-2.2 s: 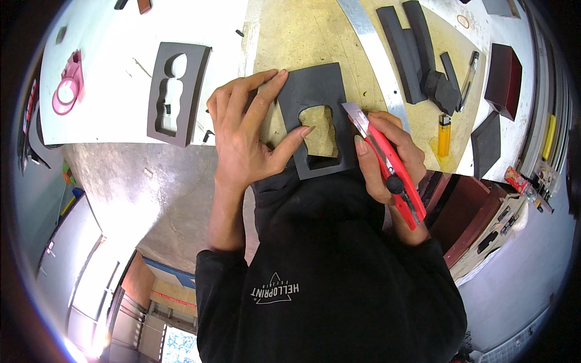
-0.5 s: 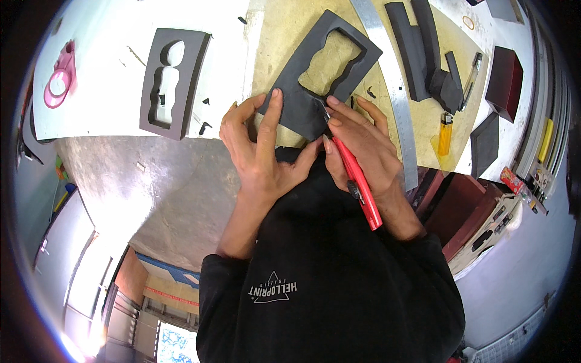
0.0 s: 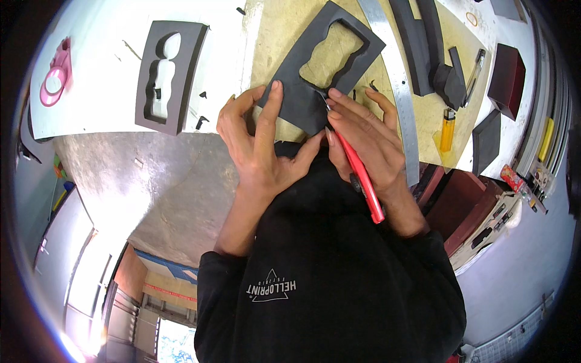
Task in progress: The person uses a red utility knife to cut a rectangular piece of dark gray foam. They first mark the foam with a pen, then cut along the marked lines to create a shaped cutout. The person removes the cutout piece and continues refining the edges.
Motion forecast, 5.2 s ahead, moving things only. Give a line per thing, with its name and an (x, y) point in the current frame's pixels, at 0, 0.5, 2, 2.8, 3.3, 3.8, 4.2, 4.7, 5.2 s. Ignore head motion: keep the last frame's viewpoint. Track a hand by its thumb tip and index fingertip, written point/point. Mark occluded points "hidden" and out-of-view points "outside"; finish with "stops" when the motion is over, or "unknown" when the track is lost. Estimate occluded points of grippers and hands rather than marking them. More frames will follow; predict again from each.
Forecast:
red utility knife: (357, 165) (363, 165) (365, 163) (366, 168) (362, 170) (402, 166) (358, 154) (340, 156) (328, 156)
dark gray foam rectangle with one wavy cutout: (320, 69) (322, 66) (320, 64) (322, 66) (321, 65) (311, 49) stops
left hand: (309, 129)/(280, 83) (315, 125)/(280, 81) (312, 126)/(281, 80) (310, 125)/(279, 79) (316, 124)/(279, 79) (328, 137)/(288, 97) (310, 114)/(305, 66) (310, 109)/(304, 68) (308, 103)/(305, 69)
right hand: (330, 131)/(328, 115) (337, 129)/(331, 113) (335, 125)/(329, 107) (339, 128)/(336, 111) (336, 129)/(337, 112) (374, 135)/(393, 108) (331, 112)/(343, 86) (322, 106)/(337, 85) (315, 106)/(328, 81)

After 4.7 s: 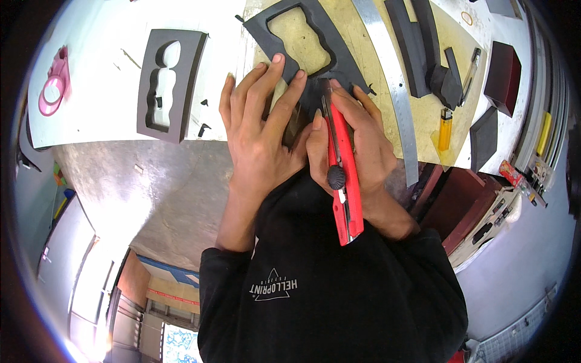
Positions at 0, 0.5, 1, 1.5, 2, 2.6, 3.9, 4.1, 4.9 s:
red utility knife: (341, 163) (330, 164) (349, 164) (354, 160) (345, 164) (349, 167) (373, 175) (376, 174) (395, 160)
dark gray foam rectangle with one wavy cutout: (308, 56) (308, 55) (313, 58) (315, 60) (310, 60) (305, 61) (320, 64) (322, 64) (327, 62)
left hand: (310, 117)/(304, 77) (308, 111)/(304, 78) (316, 119)/(309, 78) (311, 117)/(308, 75) (318, 118)/(306, 79) (327, 123)/(302, 84) (323, 135)/(308, 87) (323, 137)/(310, 88) (326, 137)/(314, 93)
right hand: (322, 115)/(337, 95) (315, 116)/(328, 91) (326, 125)/(329, 99) (331, 126)/(334, 97) (326, 134)/(326, 109) (330, 148)/(330, 118) (350, 153)/(334, 125) (352, 154)/(340, 127) (364, 150)/(352, 127)

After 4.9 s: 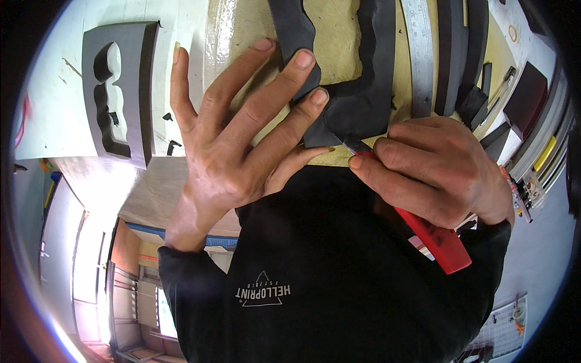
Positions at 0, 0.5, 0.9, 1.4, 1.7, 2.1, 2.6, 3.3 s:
red utility knife: (405, 209) (416, 207) (428, 195) (475, 178) (479, 168) (480, 172) (485, 168) (492, 158)
dark gray foam rectangle with one wavy cutout: (340, 54) (344, 51) (343, 56) (322, 57) (321, 66) (324, 63) (322, 63) (320, 60)
left hand: (326, 155)/(316, 99) (327, 155)/(317, 105) (324, 155)/(319, 105) (354, 128)/(347, 104) (364, 126)/(356, 111) (368, 129)/(360, 110) (365, 124)/(358, 115) (371, 130)/(366, 105)
right hand: (371, 182)/(362, 160) (379, 176)/(371, 162) (399, 187)/(386, 160) (478, 162)/(465, 135) (514, 144)/(469, 153) (517, 137)/(467, 163) (514, 135)/(467, 160) (510, 123)/(472, 147)

